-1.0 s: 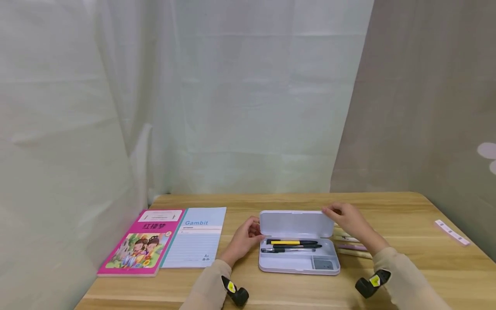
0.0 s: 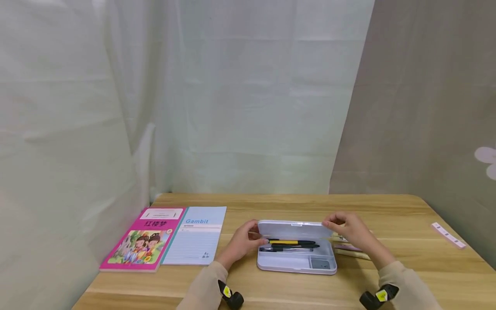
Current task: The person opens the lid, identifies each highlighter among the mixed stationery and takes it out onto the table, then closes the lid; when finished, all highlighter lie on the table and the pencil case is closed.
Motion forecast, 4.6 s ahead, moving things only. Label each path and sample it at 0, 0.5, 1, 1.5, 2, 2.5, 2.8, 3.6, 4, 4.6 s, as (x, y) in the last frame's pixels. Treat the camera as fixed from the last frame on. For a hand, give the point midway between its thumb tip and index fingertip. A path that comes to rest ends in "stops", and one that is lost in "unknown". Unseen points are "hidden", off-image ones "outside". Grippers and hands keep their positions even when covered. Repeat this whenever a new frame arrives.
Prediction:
left hand: (259, 234) (260, 229) (262, 235) (262, 242) (263, 249) (264, 252) stops
right hand: (315, 225) (316, 233) (317, 244) (313, 249) (312, 253) stops

